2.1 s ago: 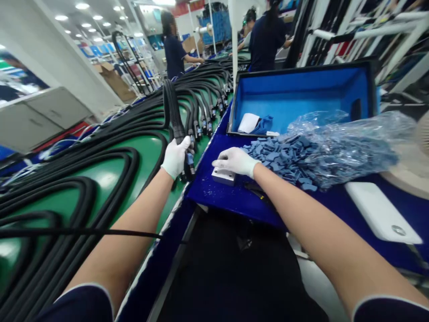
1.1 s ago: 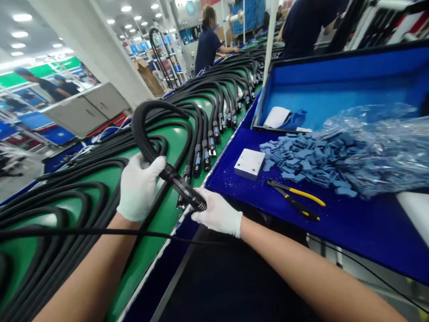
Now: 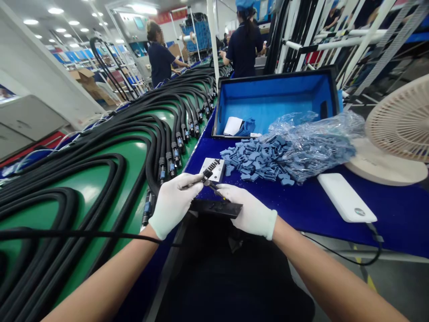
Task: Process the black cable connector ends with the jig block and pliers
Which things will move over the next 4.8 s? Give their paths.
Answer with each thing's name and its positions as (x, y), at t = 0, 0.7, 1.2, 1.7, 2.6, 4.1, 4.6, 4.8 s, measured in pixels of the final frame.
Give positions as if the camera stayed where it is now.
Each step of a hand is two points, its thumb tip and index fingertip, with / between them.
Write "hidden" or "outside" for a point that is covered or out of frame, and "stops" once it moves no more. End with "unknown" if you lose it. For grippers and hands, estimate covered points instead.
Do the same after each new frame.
black corrugated hose with connector: (150, 174) (155, 173) (159, 163) (169, 165) (172, 164) (152, 173) (149, 91) (170, 93)
yellow-handled pliers: (217, 190) (222, 193) (224, 188) (236, 188) (263, 186) stops
left hand: (204, 183)/(204, 177) (207, 185)/(210, 179) (217, 169)/(220, 165) (220, 175)/(221, 166) (228, 193)/(234, 186) (197, 193)/(204, 197) (196, 136)/(193, 134) (204, 138)/(201, 136)
right hand: (227, 208)/(208, 205) (232, 207)/(220, 207) (231, 203)/(222, 194) unknown

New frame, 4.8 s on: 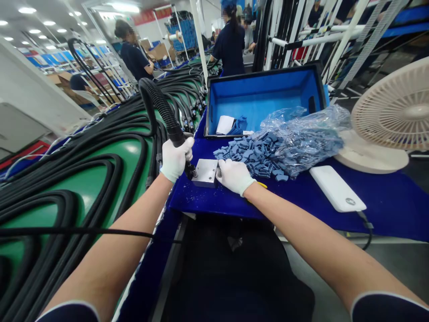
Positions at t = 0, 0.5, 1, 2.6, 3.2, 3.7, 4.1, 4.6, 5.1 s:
black corrugated hose with connector: (156, 95) (160, 94) (160, 94) (126, 185) hidden hidden hidden hidden hidden
black corrugated hose with connector: hidden hidden hidden (51, 169) (134, 185) (137, 176) (138, 176) (139, 176) (145, 171)
yellow-handled pliers: (258, 186) (258, 186) (258, 186) (258, 186) (237, 184) (213, 193) (216, 193) (219, 193) (224, 194)
small blue plastic clip: (221, 164) (207, 161) (195, 162) hidden hidden hidden hidden hidden hidden
left hand: (195, 139)/(192, 137) (197, 144)/(195, 141) (195, 145)/(195, 141) (84, 205)/(82, 193) (197, 197)/(199, 190) (193, 184)/(196, 177) (194, 186)/(198, 180) (210, 174)/(210, 167) (209, 169)/(206, 160)
right hand: (219, 171)/(222, 166) (204, 165)/(202, 161) (197, 165)/(200, 166) (140, 260)/(137, 242) (244, 194)/(245, 191) (222, 209)/(197, 201) unknown

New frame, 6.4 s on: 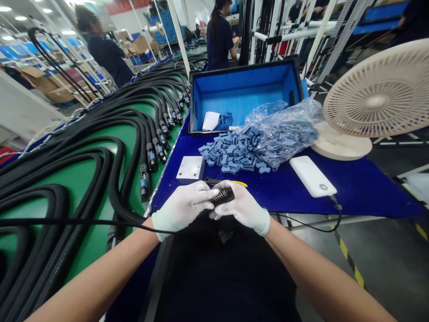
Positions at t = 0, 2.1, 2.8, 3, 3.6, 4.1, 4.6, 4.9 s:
black corrugated hose with connector: (115, 186) (95, 97) (142, 96) (142, 92) (87, 206) (102, 224) (102, 224) hidden
black corrugated hose with connector: hidden hidden hidden hidden hidden (14, 295) outside (50, 179)
small blue plastic clip: hidden hidden (180, 159) (175, 160) (65, 275) (96, 296) hidden hidden
left hand: (213, 203)/(221, 197) (156, 140)/(154, 139) (175, 142)/(174, 140) (174, 143)/(174, 139) (75, 237)/(70, 227) outside (37, 212)/(46, 211) (80, 202)/(74, 197)
right hand: (218, 213)/(215, 192) (224, 172)/(224, 172) (178, 165)/(183, 166) (173, 166)/(183, 166) (177, 172)/(181, 171) (175, 175)/(179, 174) (119, 257)/(110, 234) (158, 227)/(148, 213)

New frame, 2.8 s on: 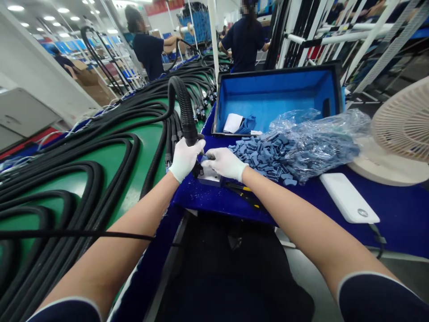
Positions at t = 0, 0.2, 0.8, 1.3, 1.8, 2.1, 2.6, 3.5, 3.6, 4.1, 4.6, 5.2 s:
black corrugated hose with connector: (181, 92) (182, 88) (116, 191) (126, 210) (126, 210) hidden hidden hidden hidden hidden hidden hidden
black corrugated hose with connector: hidden hidden hidden (52, 262) (16, 165) (97, 164) (129, 191) (131, 178) (132, 178) (135, 181) (136, 177) (144, 185)
yellow-handled pliers: (243, 192) (243, 192) (243, 192) (243, 192) (243, 192) (243, 192) (242, 191) (218, 190) (219, 192) (218, 188) (232, 184) (257, 198)
small blue plastic clip: (206, 158) (200, 158) (93, 253) (115, 278) hidden hidden hidden hidden hidden hidden hidden hidden
left hand: (205, 141)/(204, 138) (205, 142)/(204, 138) (104, 219)/(100, 208) (38, 321)/outside (84, 194)/(90, 193) (119, 189)/(112, 183) (200, 201)/(204, 192) (202, 186)/(206, 179) (202, 187)/(205, 179) (213, 173)/(214, 165) (211, 168)/(213, 161) (231, 202)/(239, 193)
right hand: (204, 164)/(208, 166) (199, 164)/(208, 165) (200, 170)/(204, 170) (199, 173)/(202, 173) (144, 248)/(138, 223) (181, 224)/(172, 209) (242, 203)/(249, 198) (220, 209)/(207, 201) (224, 208)/(212, 207) (224, 201)/(218, 195) (237, 201)/(232, 191) (237, 213)/(236, 190)

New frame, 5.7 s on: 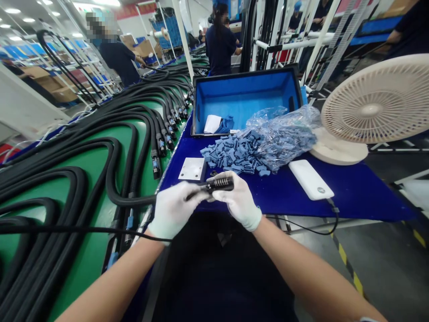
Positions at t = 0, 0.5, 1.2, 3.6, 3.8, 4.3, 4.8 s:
black corrugated hose with connector: (111, 183) (128, 141) (147, 96) hidden hidden hidden hidden
black corrugated hose with connector: hidden hidden hidden (34, 179) (124, 197) (106, 185) (108, 182)
yellow-handled pliers: (224, 189) (224, 189) (224, 189) (224, 189) (224, 189) (218, 181) (188, 184)
right hand: (214, 197)/(217, 182) (240, 172)/(234, 170) (202, 170)/(199, 169) (153, 224)/(150, 210) (174, 221)/(172, 219) (225, 193)/(229, 189) (206, 202)/(181, 189)

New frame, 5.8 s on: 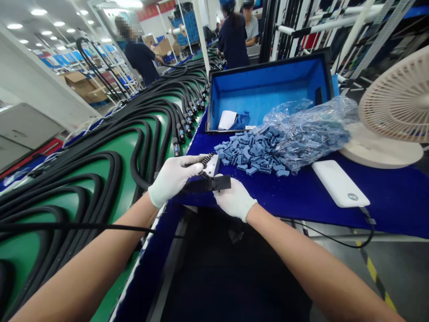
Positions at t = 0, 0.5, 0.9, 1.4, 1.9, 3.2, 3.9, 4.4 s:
black corrugated hose with connector: (135, 165) (133, 164) (145, 168) (139, 165) (121, 122) (152, 86) (85, 207) (100, 244)
yellow-handled pliers: (209, 179) hidden hidden hidden (237, 188) stops
small blue plastic clip: hidden hidden hidden hidden hidden (192, 155) (59, 274) outside
left hand: (204, 164)/(207, 157) (207, 166)/(211, 157) (218, 188)/(228, 182) (214, 188)/(211, 183) (174, 142)/(174, 141) (194, 140)/(193, 135) (89, 224)/(93, 218) outside

